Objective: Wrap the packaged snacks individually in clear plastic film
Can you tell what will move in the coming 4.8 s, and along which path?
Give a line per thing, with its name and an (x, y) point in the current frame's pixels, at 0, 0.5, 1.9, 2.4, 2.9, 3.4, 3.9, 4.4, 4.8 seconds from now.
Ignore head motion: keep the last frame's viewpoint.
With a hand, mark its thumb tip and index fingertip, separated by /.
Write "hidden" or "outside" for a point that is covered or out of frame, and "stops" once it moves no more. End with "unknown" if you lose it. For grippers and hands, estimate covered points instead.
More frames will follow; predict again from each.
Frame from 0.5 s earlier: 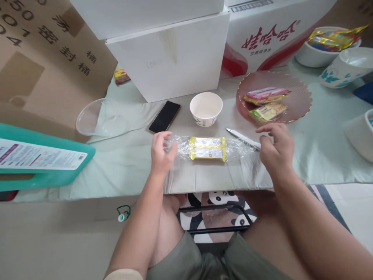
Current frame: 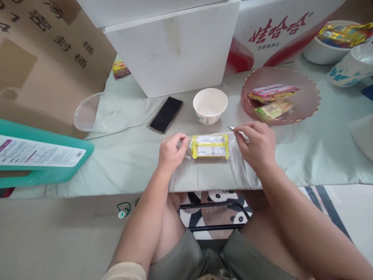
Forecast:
pair of yellow snack packets: (210, 147) (204, 148) (225, 145) (223, 142) (207, 150) (209, 153) (206, 153) (237, 119) (271, 100)
clear plastic film sheet: (210, 149) (199, 142) (200, 152) (200, 152) (200, 152) (200, 152) (201, 155) (208, 153) (213, 159)
pink and yellow snack packets: (273, 93) (273, 93) (284, 83) (228, 105) (172, 126) (119, 146) (119, 151) stops
green-edged snack packet: (274, 110) (274, 110) (278, 102) (229, 119) (181, 136) (134, 153) (132, 157) stops
left hand: (186, 138)/(188, 141) (175, 127)/(175, 131) (284, 109)/(288, 87) unknown
right hand: (239, 130)/(233, 130) (208, 154)/(205, 150) (231, 162)/(226, 166) (229, 158)/(221, 161) (223, 151)/(214, 149) (211, 156)/(208, 148) (212, 163)/(202, 145) (239, 135)/(252, 104) (270, 101)/(294, 78)

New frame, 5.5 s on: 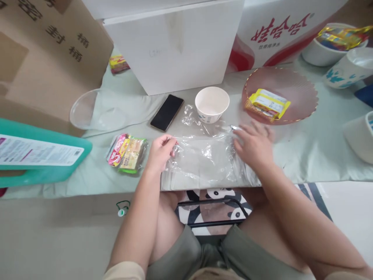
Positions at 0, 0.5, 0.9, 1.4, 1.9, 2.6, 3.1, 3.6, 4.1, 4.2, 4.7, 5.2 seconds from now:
clear plastic film sheet: (203, 152) (198, 149) (200, 155) (214, 162) (217, 161) (219, 153) (221, 162) (214, 163) (213, 157) (213, 156) (209, 159) (203, 160)
left hand: (178, 140)/(176, 143) (171, 139)/(170, 141) (159, 146)/(158, 142) (199, 168)/(200, 148) (195, 190)/(198, 173) (190, 159)/(185, 153) (192, 164)/(188, 151) (177, 148)/(170, 143) (183, 156)/(175, 146) (182, 152)/(176, 146) (181, 153)/(177, 143) (180, 183)/(180, 185)
right hand: (235, 138)/(231, 136) (215, 188)/(207, 173) (235, 180)/(230, 181) (249, 188)/(247, 192) (254, 181)/(259, 183) (260, 142)/(265, 144) (255, 144)/(260, 146) (251, 146)/(255, 147) (249, 141)/(251, 138) (249, 140)/(252, 135) (237, 166)/(235, 153) (230, 167)/(227, 167)

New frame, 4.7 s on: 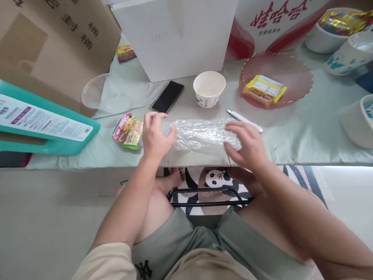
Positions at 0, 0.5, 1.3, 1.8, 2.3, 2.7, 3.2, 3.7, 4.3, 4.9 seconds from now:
clear plastic film sheet: (201, 135) (197, 138) (201, 134) (206, 140) (203, 143) (207, 147) (209, 141) (213, 144) (210, 138) (211, 139)
left hand: (177, 130)/(174, 121) (176, 158)/(175, 160) (169, 115)/(194, 132) (202, 144)/(198, 139) (189, 145)/(192, 134) (193, 138)/(191, 144) (205, 141)/(202, 138) (197, 135)/(197, 134) (195, 139)/(195, 127) (208, 140)/(209, 137)
right hand: (226, 140)/(224, 128) (222, 146)/(220, 147) (221, 135)/(226, 138) (222, 134)/(226, 121) (219, 143)/(217, 135) (223, 140)/(225, 143) (217, 140)/(219, 137) (227, 135)/(229, 134) (219, 141)/(226, 137) (216, 139)/(224, 128)

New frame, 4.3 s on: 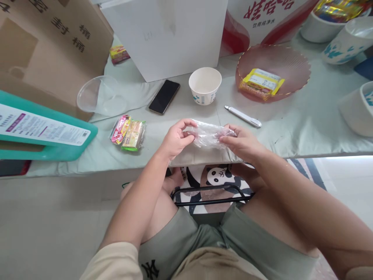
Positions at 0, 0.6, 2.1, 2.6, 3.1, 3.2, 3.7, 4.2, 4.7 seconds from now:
white utility knife: (244, 117) (244, 117) (244, 117) (244, 117) (244, 117) (244, 117) (244, 117) (237, 114) (218, 117)
pink and yellow snack packets: (120, 130) (120, 130) (120, 130) (118, 141) (140, 87) (169, 99) (205, 123) (189, 111) (193, 108)
clear plastic film sheet: hidden hidden hidden hidden (112, 93) (146, 100) (201, 123) (188, 110) (194, 106)
left hand: (193, 137)/(193, 125) (207, 137)/(208, 135) (176, 114)/(176, 114) unknown
right hand: (217, 138)/(224, 133) (214, 135)/(222, 124) (191, 73)/(193, 70) (119, 153)/(109, 139) (102, 88)/(118, 98) (142, 87)/(139, 98) (203, 111)/(203, 113) (230, 117)/(233, 109) (216, 114)/(213, 117)

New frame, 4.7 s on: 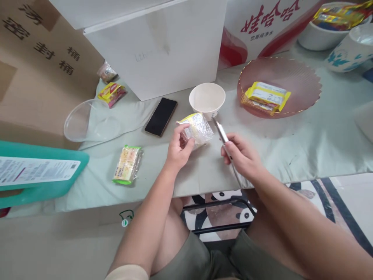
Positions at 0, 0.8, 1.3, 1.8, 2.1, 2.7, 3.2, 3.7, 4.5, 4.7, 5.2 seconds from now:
white utility knife: (226, 142) (239, 130) (248, 135) stops
pink and yellow snack packets: (195, 130) (197, 148) (203, 156) (206, 149) (206, 149) (206, 149) (205, 151) (202, 152) (200, 148) (210, 140) (293, 80)
clear plastic film sheet: (196, 130) (196, 149) (188, 146) (205, 145) (205, 153) (204, 163) (201, 169) (203, 162) (199, 164) (197, 165) (209, 162)
left hand: (194, 139)/(189, 127) (197, 149)/(184, 132) (179, 140)/(181, 143) (169, 142)/(171, 139) (176, 143)/(171, 131) (177, 168)/(177, 175) (172, 151)/(170, 141) (174, 144)/(176, 143) (173, 135)/(170, 141) (170, 132)/(168, 137) (177, 133)/(175, 137)
right hand: (224, 141)/(220, 141) (242, 135)/(239, 131) (217, 151)/(207, 145) (250, 136)/(242, 136) (246, 144)/(238, 139) (212, 195)/(210, 198) (222, 154)/(212, 142) (224, 132)/(218, 129) (205, 161)/(199, 138) (213, 158)/(212, 129) (281, 98)/(312, 68)

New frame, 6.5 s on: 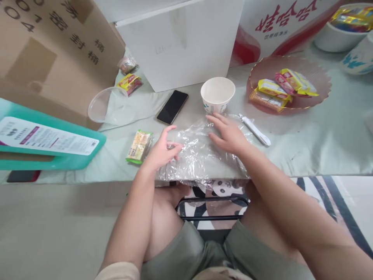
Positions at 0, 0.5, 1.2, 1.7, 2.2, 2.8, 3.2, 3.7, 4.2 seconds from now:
clear plastic film sheet: (201, 153) (209, 157) (206, 149) (214, 148) (213, 140) (214, 137) (213, 145) (214, 159) (219, 163)
left hand: (182, 149)/(176, 129) (186, 147)/(182, 128) (173, 126)/(170, 121) (190, 169)/(200, 163) (177, 139)/(176, 142) (180, 131)/(179, 133) (176, 136)/(175, 137) (160, 130)/(162, 136) (205, 142)/(221, 139)
right hand: (211, 134)/(206, 119) (220, 168)/(213, 159) (228, 177)/(218, 170) (244, 164)/(234, 159) (258, 139)/(255, 140) (253, 124)/(257, 116) (234, 145)/(237, 129) (211, 180)/(209, 183) (230, 132)/(229, 135)

